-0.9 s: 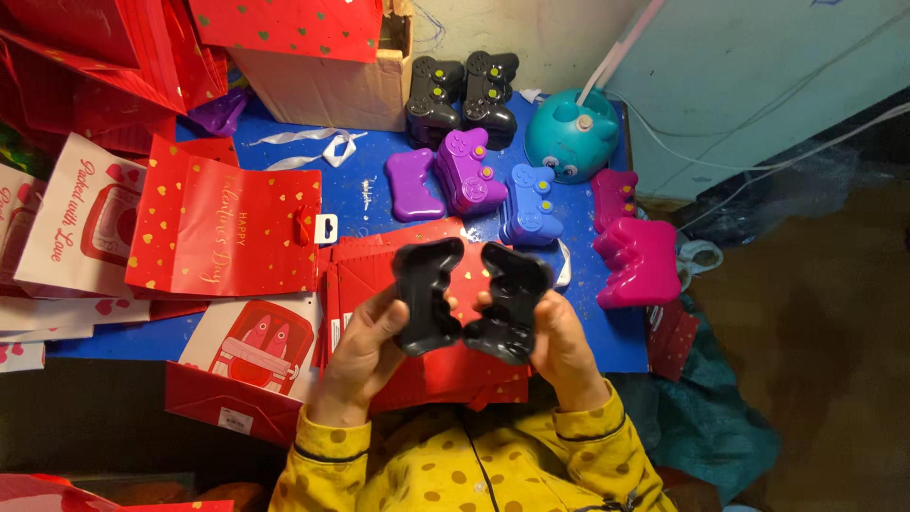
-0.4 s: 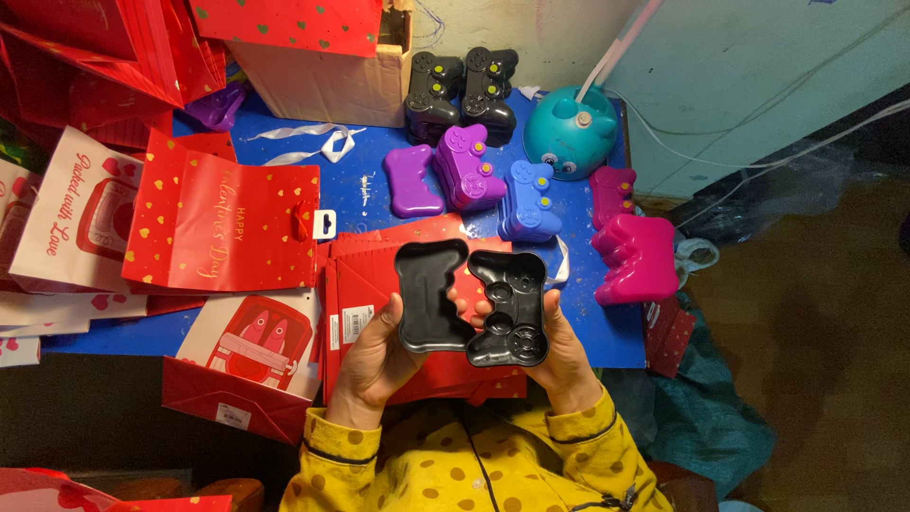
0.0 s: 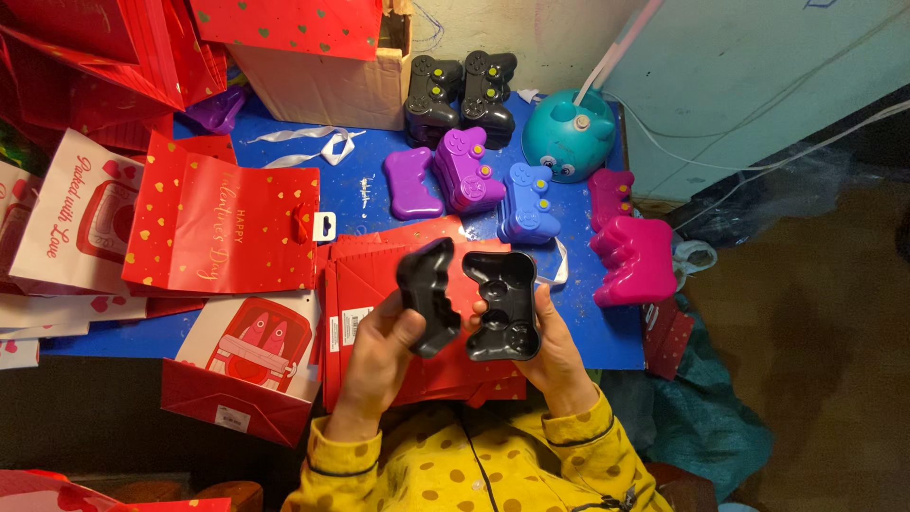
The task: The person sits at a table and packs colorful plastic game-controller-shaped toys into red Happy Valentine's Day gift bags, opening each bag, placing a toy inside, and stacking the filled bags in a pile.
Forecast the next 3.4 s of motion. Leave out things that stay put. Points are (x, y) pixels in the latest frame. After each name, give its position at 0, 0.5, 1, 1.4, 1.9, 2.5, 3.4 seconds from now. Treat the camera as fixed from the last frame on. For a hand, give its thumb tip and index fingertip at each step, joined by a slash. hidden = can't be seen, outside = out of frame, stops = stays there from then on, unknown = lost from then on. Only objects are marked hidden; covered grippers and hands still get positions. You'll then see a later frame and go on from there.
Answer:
black controller-shaped shell, plain back half: (427, 296) (441, 296) (459, 301) (479, 291) (415, 263) (453, 269) (444, 290)
black controller-shaped shell, front half with buttons: (502, 304) (513, 280) (504, 280) (535, 273) (478, 140) (443, 79) (437, 83)
left hand: (420, 311)/(432, 282) (438, 331)/(430, 269) (452, 338)/(471, 296) (472, 327)/(472, 260) (445, 284)/(404, 240) (474, 297)/(433, 249) (440, 283)/(445, 259)
right hand: (548, 287)/(491, 282) (522, 296)/(516, 263) (493, 300)/(510, 242) (508, 293)/(533, 229) (483, 144)/(501, 86) (439, 71)/(465, 29) (455, 301)/(415, 240)

